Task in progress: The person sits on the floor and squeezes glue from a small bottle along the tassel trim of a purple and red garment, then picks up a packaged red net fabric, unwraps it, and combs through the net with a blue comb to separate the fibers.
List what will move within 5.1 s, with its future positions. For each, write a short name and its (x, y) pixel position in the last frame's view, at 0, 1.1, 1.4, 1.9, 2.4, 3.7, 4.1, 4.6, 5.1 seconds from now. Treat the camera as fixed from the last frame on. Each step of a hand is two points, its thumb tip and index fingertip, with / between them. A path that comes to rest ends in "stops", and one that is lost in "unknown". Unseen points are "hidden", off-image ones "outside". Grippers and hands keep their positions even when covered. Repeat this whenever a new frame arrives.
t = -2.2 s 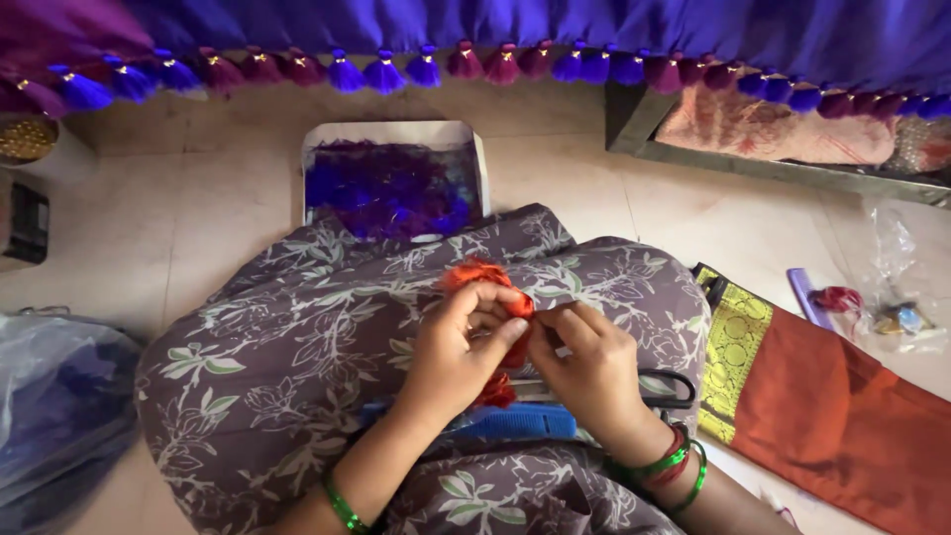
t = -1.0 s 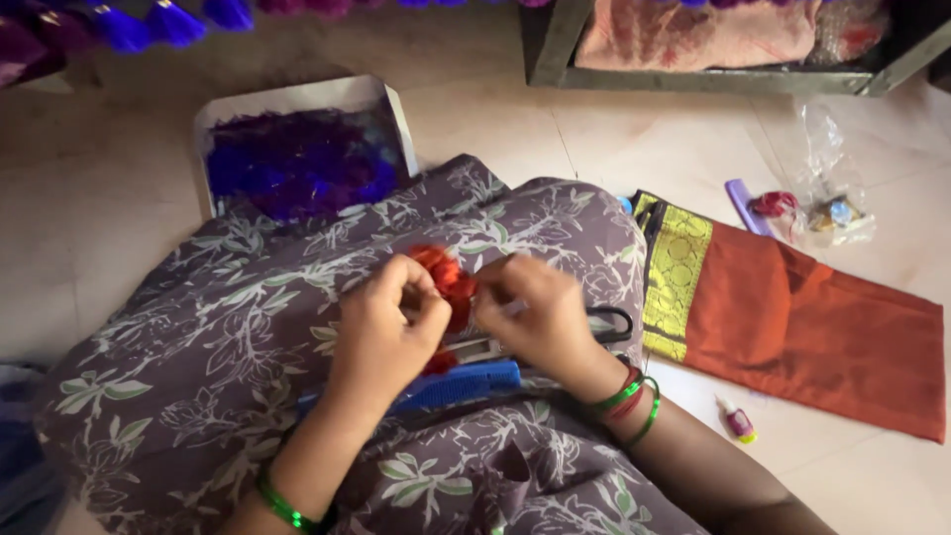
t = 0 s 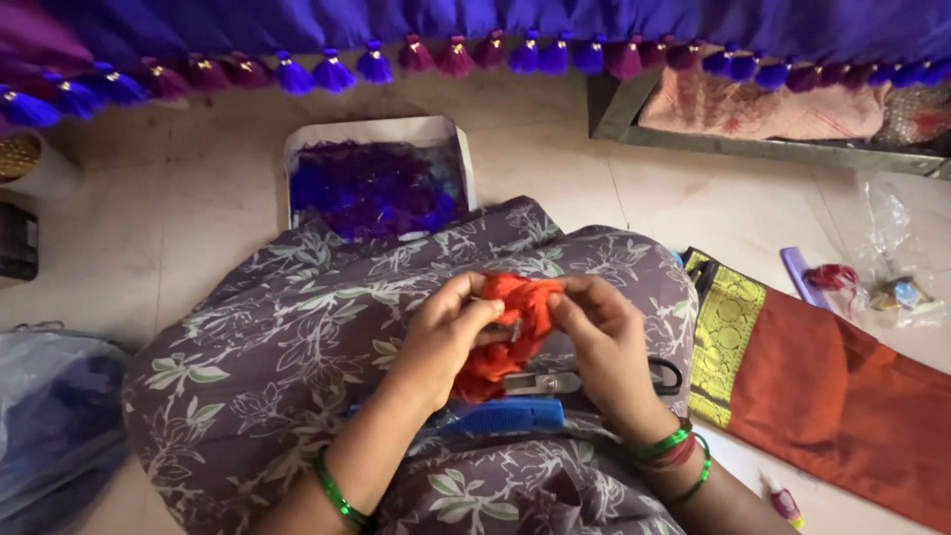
red-orange thread bundle: (513, 320) (483, 313) (507, 341) (485, 333) (540, 333) (562, 327) (554, 339) (566, 326) (567, 332)
left hand: (499, 305)/(506, 297) (322, 316)/(312, 265) (533, 359)/(523, 346) (529, 353)/(514, 319) (547, 314)/(562, 294) (564, 303)/(559, 298) (574, 314)/(572, 313) (572, 308)/(565, 302) (588, 319)/(571, 309)
right hand: (552, 311)/(548, 294) (573, 314)/(550, 294) (578, 325)/(552, 314) (703, 253)/(706, 241) (577, 332)/(587, 311) (592, 338)/(603, 313) (608, 338)/(612, 320) (614, 335)/(618, 319) (610, 328)/(610, 296)

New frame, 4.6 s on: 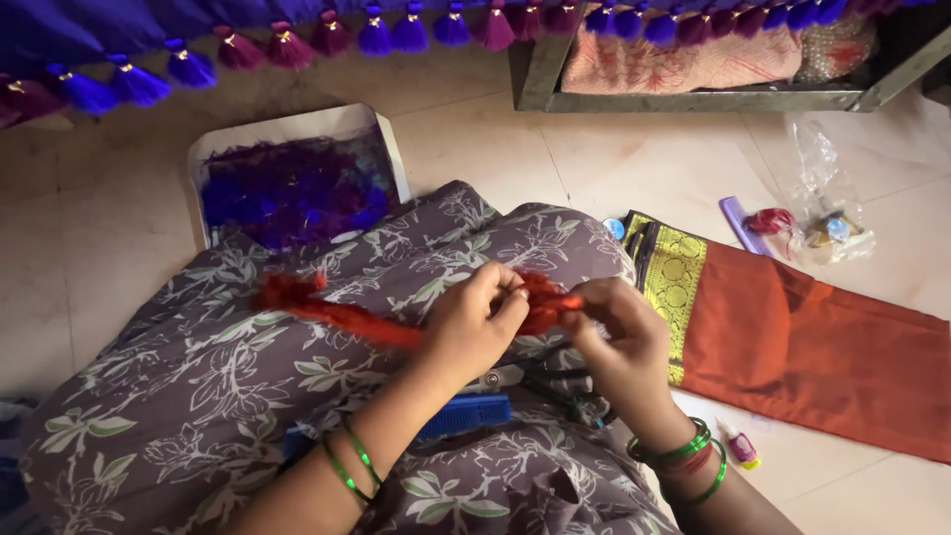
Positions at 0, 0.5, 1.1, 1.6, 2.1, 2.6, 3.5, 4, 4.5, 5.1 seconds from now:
red-orange thread bundle: (520, 315) (520, 323) (531, 300) (514, 294) (527, 301) (525, 301) (521, 289) (536, 283) (498, 302) (318, 275)
left hand: (525, 295)/(518, 290) (541, 306)/(523, 298) (503, 278)/(498, 268) (502, 292)/(529, 253) (517, 309)/(517, 284) (508, 292)/(501, 287) (501, 278)/(515, 276) (484, 255)/(502, 252) (506, 204)/(512, 185) outside/(8, 284)
right hand: (569, 319)/(571, 301) (561, 314)/(557, 281) (721, 251)/(720, 232) (532, 327)/(533, 297) (558, 315)/(558, 295) (552, 312)/(553, 290) (566, 303)/(578, 263) (593, 311)/(601, 280) (582, 245)/(572, 187) (615, 211)/(612, 240)

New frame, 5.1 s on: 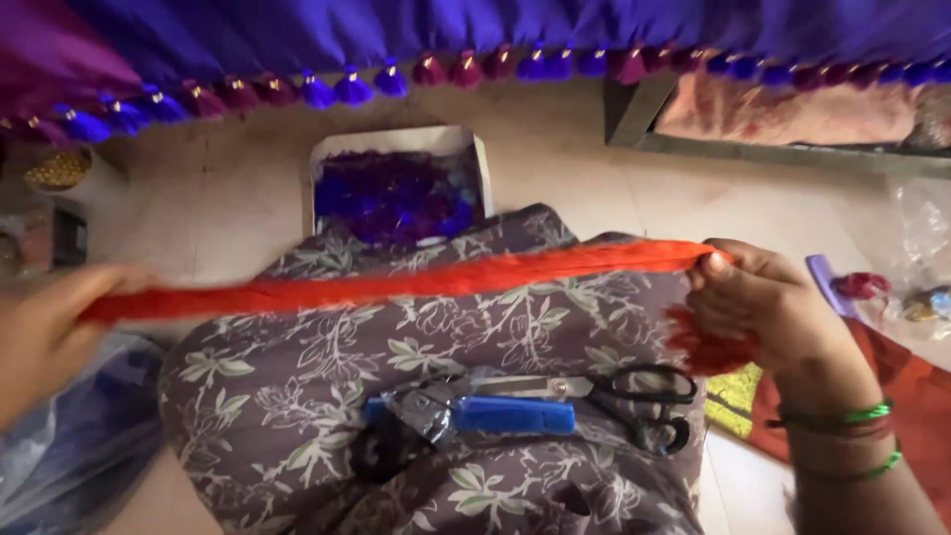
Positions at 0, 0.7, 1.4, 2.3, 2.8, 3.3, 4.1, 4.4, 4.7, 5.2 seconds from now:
red-orange thread bundle: (423, 282) (540, 317) (517, 284) (515, 265) (525, 317) (491, 304) (491, 353) (495, 349) (497, 352) (485, 348)
blue comb: (483, 415) (483, 415) (483, 415) (461, 428) (696, 390) (708, 362) (804, 272) (778, 267) (786, 267) (745, 276)
black thread in clear plastic packet: (407, 428) (407, 428) (407, 428) (443, 383) (797, 350) stops
left hand: (132, 304)/(170, 254) (531, 359)/(545, 279) (526, 307)/(514, 301) (489, 262)/(515, 232) (525, 309)/(533, 283) (446, 287)/(454, 259) (423, 341)/(440, 349) (412, 338)/(430, 346) stops
right hand: (710, 260)/(704, 287) (839, 252)/(811, 291) (575, 401)/(554, 381) (463, 441)/(456, 429) (727, 416)/(701, 387) (700, 389)/(690, 367) (755, 297)/(768, 300) (751, 291)/(759, 292) (757, 305)/(764, 297) (736, 307)/(751, 303)

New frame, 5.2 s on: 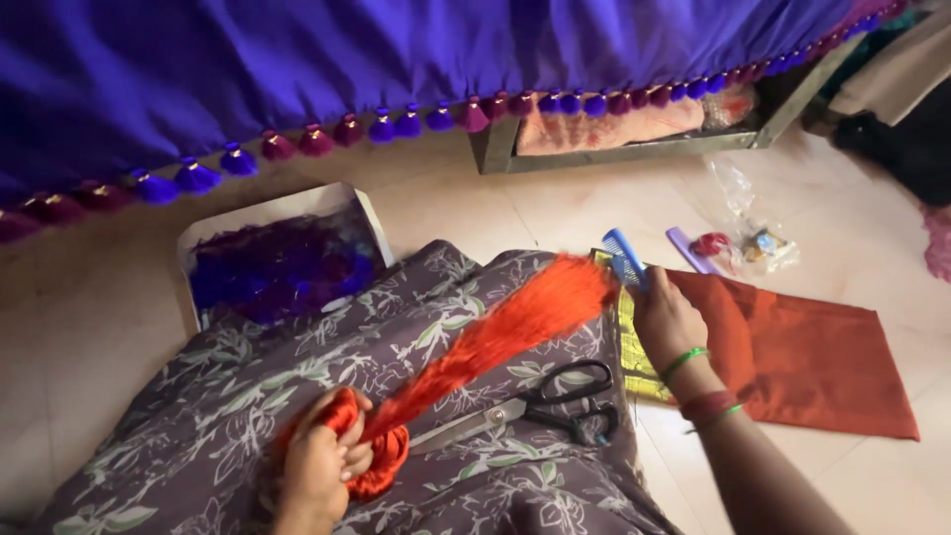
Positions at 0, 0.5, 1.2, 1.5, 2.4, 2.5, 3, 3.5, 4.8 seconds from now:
red-orange thread bundle: (416, 394) (397, 399) (404, 385) (405, 386) (405, 386) (403, 385) (394, 388) (385, 388) (213, 382)
blue comb: (629, 265) (499, 325) (674, 240) (645, 242) (556, 280) (587, 263) (588, 289) (573, 309) hidden
left hand: (338, 403)/(356, 405) (315, 418)/(333, 413) (304, 408)/(321, 407) (302, 413)/(319, 407) (304, 420)/(318, 412) (304, 420)/(317, 412) (298, 413)/(313, 409) (283, 414)/(300, 411) outside
right hand: (629, 293)/(639, 287) (586, 329)/(571, 291) (665, 277)/(674, 274) (659, 275)/(664, 271) (623, 304)/(617, 293) (622, 317)/(622, 308) (624, 334)/(623, 321) (639, 345)/(639, 335) (473, 331)/(458, 345)

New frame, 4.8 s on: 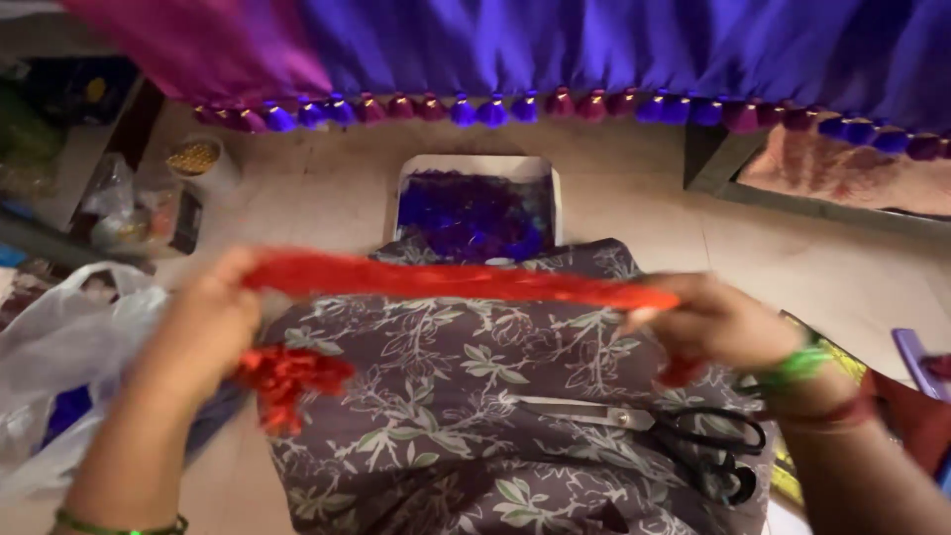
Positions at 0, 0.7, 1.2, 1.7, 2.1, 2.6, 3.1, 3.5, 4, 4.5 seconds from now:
red-orange thread bundle: (423, 281) (581, 343) (369, 260) (459, 388) (610, 376) (570, 333) (606, 347) (604, 377) (565, 375) (539, 365)
blue comb: hidden outside outside outside outside outside outside (827, 285) (823, 274) (927, 287)
left hand: (264, 309)/(280, 265) (622, 210)/(618, 246) (244, 185)/(262, 208) (373, 331)/(362, 317) (618, 418)/(609, 408) (555, 320)/(568, 294) (593, 309)/(628, 299) (608, 351)/(624, 377) (568, 354)/(583, 373) (537, 337)/(551, 360)
right hand: (645, 320)/(624, 329) (689, 247)/(688, 226) (577, 364)/(563, 377) (678, 365)/(673, 379) (786, 364)/(771, 357) (935, 468)/outside (932, 448)/outside (795, 375)/(800, 371) (804, 375)/(811, 371) (840, 389)/(837, 381)

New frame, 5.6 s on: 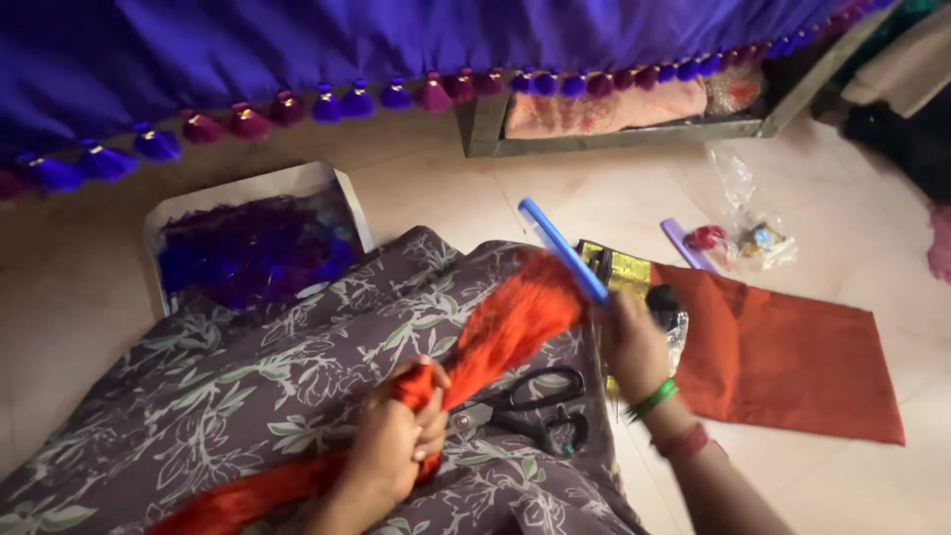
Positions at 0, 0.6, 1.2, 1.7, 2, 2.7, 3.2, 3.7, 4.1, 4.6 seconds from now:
red-orange thread bundle: (421, 386) (400, 389) (404, 390) (409, 387) (390, 389) (381, 388) (384, 384) (330, 279) (232, 213) (268, 389)
blue comb: (569, 257) (642, 240) (510, 324) (538, 269) (567, 254) (579, 266) (665, 266) (719, 401) stops
left hand: (412, 366)/(429, 381) (400, 378)/(414, 376) (403, 368)/(420, 385) (405, 370)/(422, 383) (392, 374)/(408, 385) (377, 366)/(396, 382) (375, 355)/(399, 375) (308, 245)/(354, 217) (129, 198)/(157, 135) outside
right hand: (597, 316)/(604, 304) (647, 294)/(648, 292) (616, 331)/(603, 315) (592, 323)/(600, 316) (623, 307)/(627, 305) (615, 317)/(616, 310) (654, 309)/(659, 301) (690, 277)/(695, 263) (355, 295)/(359, 309) (518, 290)/(535, 316)

